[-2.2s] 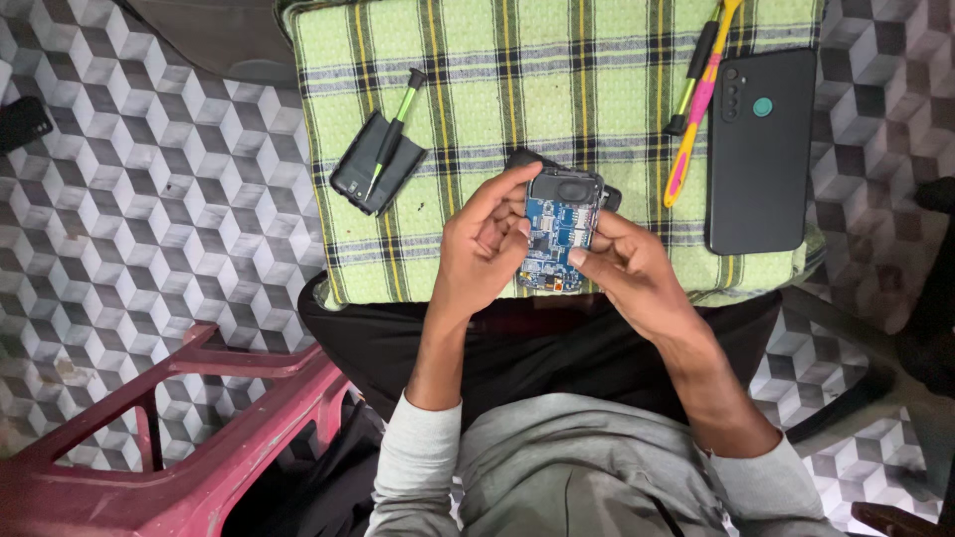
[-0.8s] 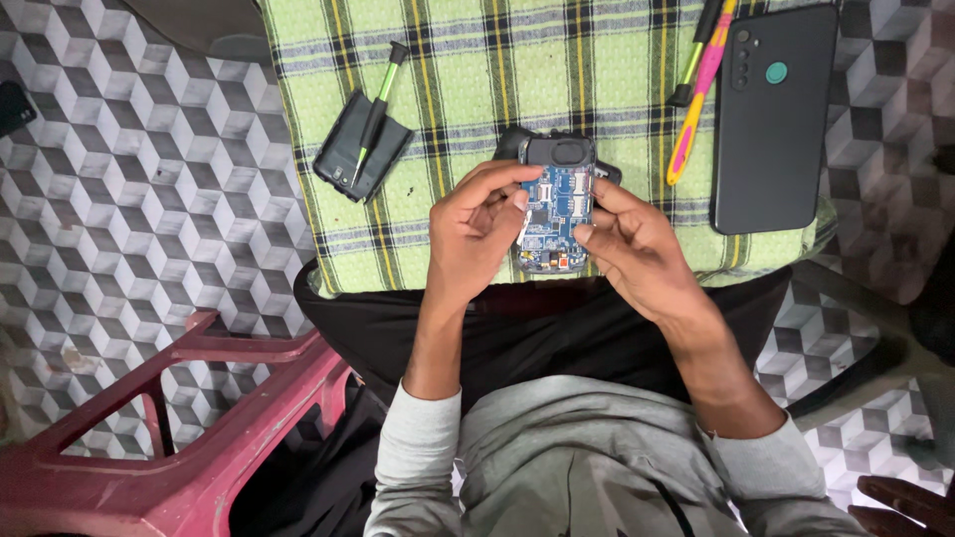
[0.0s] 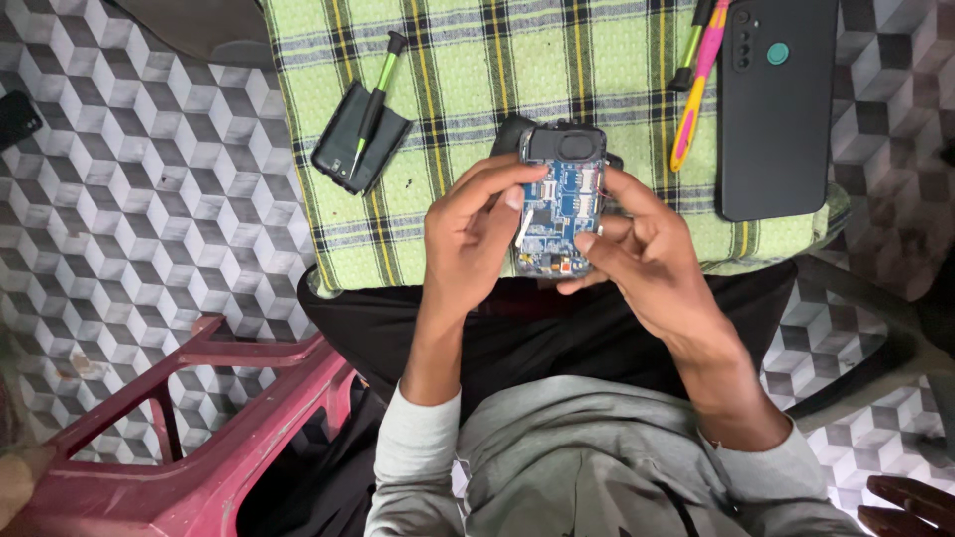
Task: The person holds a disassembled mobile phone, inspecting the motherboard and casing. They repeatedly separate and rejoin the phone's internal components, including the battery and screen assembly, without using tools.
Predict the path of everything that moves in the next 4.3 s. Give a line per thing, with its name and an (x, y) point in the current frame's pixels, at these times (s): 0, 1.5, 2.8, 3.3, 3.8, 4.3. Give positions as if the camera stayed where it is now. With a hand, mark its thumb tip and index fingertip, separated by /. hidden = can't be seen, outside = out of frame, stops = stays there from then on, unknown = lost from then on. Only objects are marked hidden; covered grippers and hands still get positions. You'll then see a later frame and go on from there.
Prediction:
blue phone motherboard with black speaker: (560, 203) (598, 276) (601, 277) (582, 273) (580, 265) (573, 265)
phone front casing with screen: (560, 203) (598, 283) (597, 277) (582, 274) (578, 266) (576, 265)
left hand: (518, 195)/(539, 171) (550, 355)/(556, 319) (536, 345)/(558, 328) (538, 332)/(552, 293) (537, 322)/(545, 292) (534, 321)/(531, 256)
right hand: (582, 237)/(578, 168) (658, 320)/(644, 233) (647, 332)/(641, 230) (614, 313)/(608, 232) (615, 306)/(608, 231) (606, 302)/(605, 229)

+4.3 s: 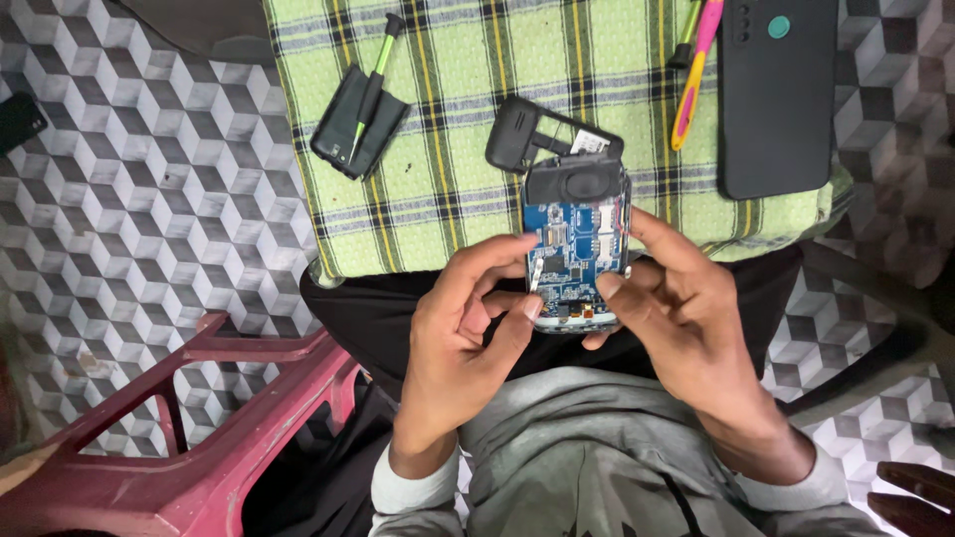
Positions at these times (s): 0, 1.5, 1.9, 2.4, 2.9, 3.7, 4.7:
blue phone motherboard with black speaker: (575, 246) (560, 328) (564, 283) (550, 263) (548, 268) (560, 300) (578, 287)
phone front casing with screen: (577, 246) (563, 322) (566, 276) (552, 260) (551, 262) (563, 289) (578, 278)
left hand: (535, 304)/(530, 236) (534, 327)/(525, 309) (526, 279)/(525, 255) (521, 219)/(527, 185) (517, 224)/(514, 197) (526, 283)/(513, 272) (615, 296)/(535, 264)
right hand: (610, 284)/(608, 210) (611, 304)/(587, 284) (588, 303)/(580, 272) (577, 293)/(570, 232) (566, 302)/(569, 233) (575, 332)/(576, 281) (584, 308)/(593, 269)

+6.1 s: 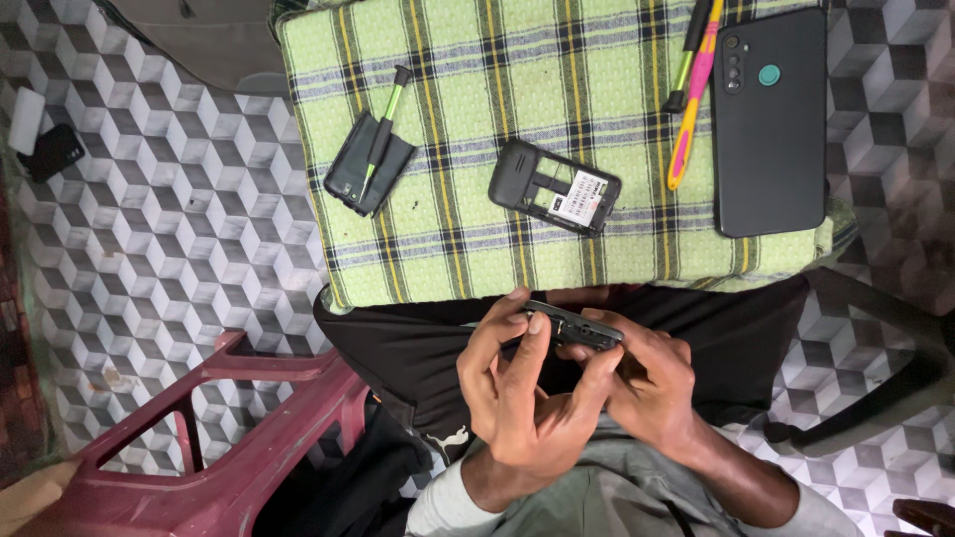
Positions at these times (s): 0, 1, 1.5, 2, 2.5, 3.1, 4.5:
left hand: (613, 345)/(541, 316) (605, 342)/(522, 313) (604, 343)/(529, 311) (609, 345)/(547, 323) (601, 348)/(546, 318) (601, 340)/(549, 312) (538, 326)/(536, 295)

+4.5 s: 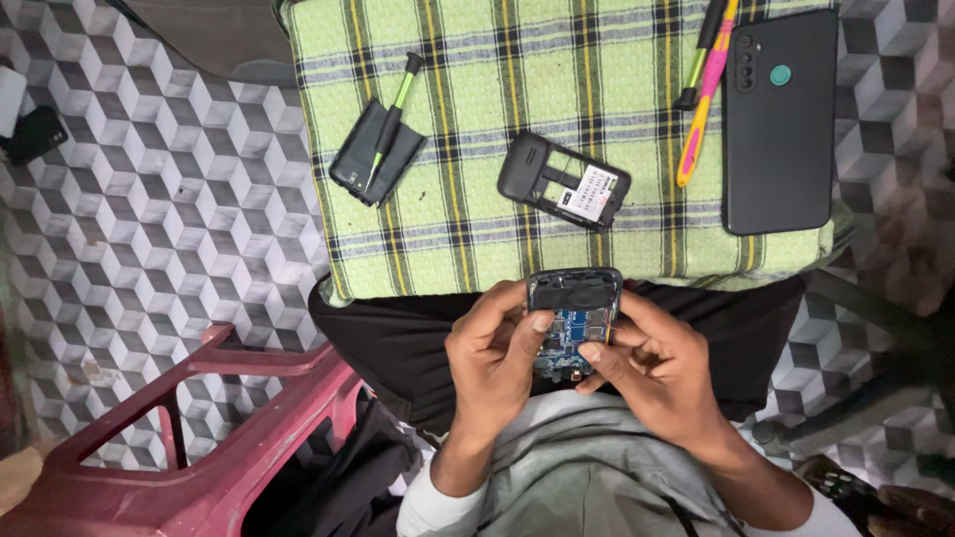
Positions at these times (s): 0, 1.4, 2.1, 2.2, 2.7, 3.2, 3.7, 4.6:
blue phone motherboard with black speaker: (570, 331) (565, 305) (569, 297) (567, 297) (573, 295) stops
phone front casing with screen: (571, 321) (568, 297) (571, 289) (567, 288) (571, 284) stops
left hand: (546, 316)/(544, 286) (533, 294)/(541, 259) (540, 301)/(542, 259) (540, 301)/(542, 259) (548, 322)/(521, 256) (575, 371)/(560, 303) (576, 367)/(560, 303) (566, 378)/(562, 311)
right hand: (592, 348)/(593, 286) (589, 330)/(594, 267) (596, 320)/(596, 259) (593, 323)/(591, 262) (620, 311)/(595, 261) (626, 310)/(593, 260) (626, 309)/(596, 260) (608, 330)/(594, 267)

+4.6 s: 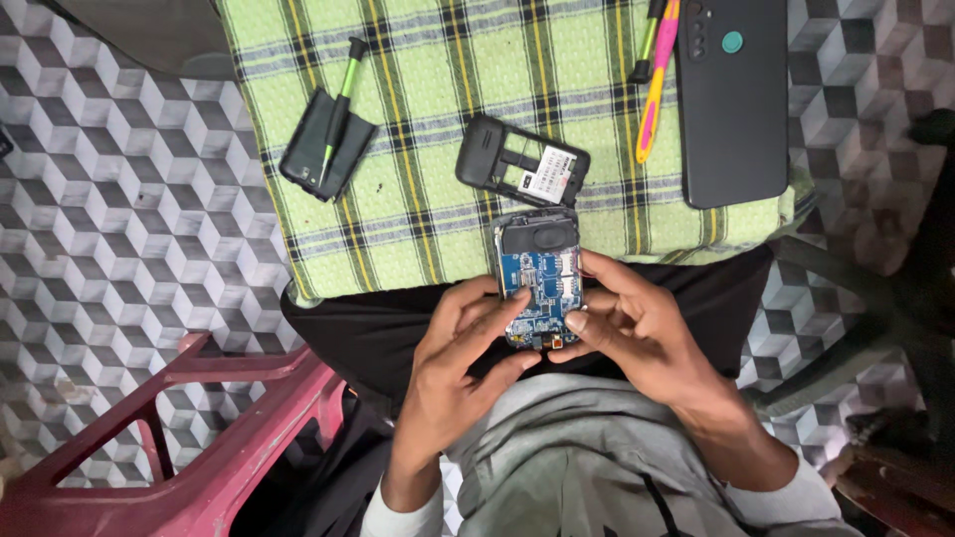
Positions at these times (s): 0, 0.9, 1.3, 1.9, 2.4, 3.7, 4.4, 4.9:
blue phone motherboard with black speaker: (540, 283) (553, 311) (554, 317) (543, 289) (507, 289) (504, 348) (499, 344) (509, 335)
phone front casing with screen: (540, 274) (552, 302) (555, 308) (543, 282) (507, 275) (503, 338) (498, 335) (508, 325)
left hand: (536, 365)/(526, 297) (507, 309)/(504, 270) (509, 319)/(511, 281) (497, 291)/(492, 257) (468, 291)/(453, 258) (475, 353)/(458, 361) (483, 348)/(467, 356) (483, 336)/(470, 347)
right hand: (575, 315)/(559, 253) (592, 346)/(582, 267) (588, 342)/(574, 273) (570, 318)/(561, 254) (544, 278)/(536, 234) (556, 323)/(537, 304) (549, 323)/(527, 295) (549, 319)/(533, 290)

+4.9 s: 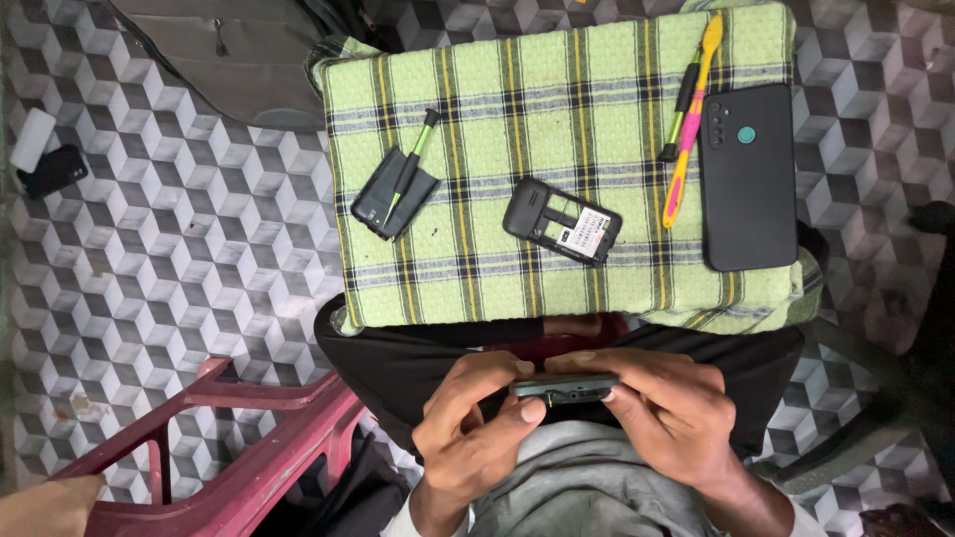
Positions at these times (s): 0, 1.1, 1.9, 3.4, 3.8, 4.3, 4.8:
blue phone motherboard with black speaker: (566, 392) (560, 368) (561, 344) (499, 281) (518, 299) (553, 304) (554, 312)
phone front casing with screen: (566, 383) (561, 357) (564, 346) (564, 303) (577, 294) (573, 304) (572, 319)
left hand: (542, 392)/(538, 401) (521, 364)/(499, 321) (539, 317)/(536, 280) (472, 309)/(441, 260) (492, 343)/(467, 314) (521, 346)/(496, 317) (522, 345)/(500, 327)
right hand: (598, 380)/(587, 353) (599, 361)/(598, 324) (596, 313)/(572, 298) (608, 296)/(585, 277) (613, 290)/(597, 271) (605, 301)/(590, 279) (607, 324)/(589, 293)

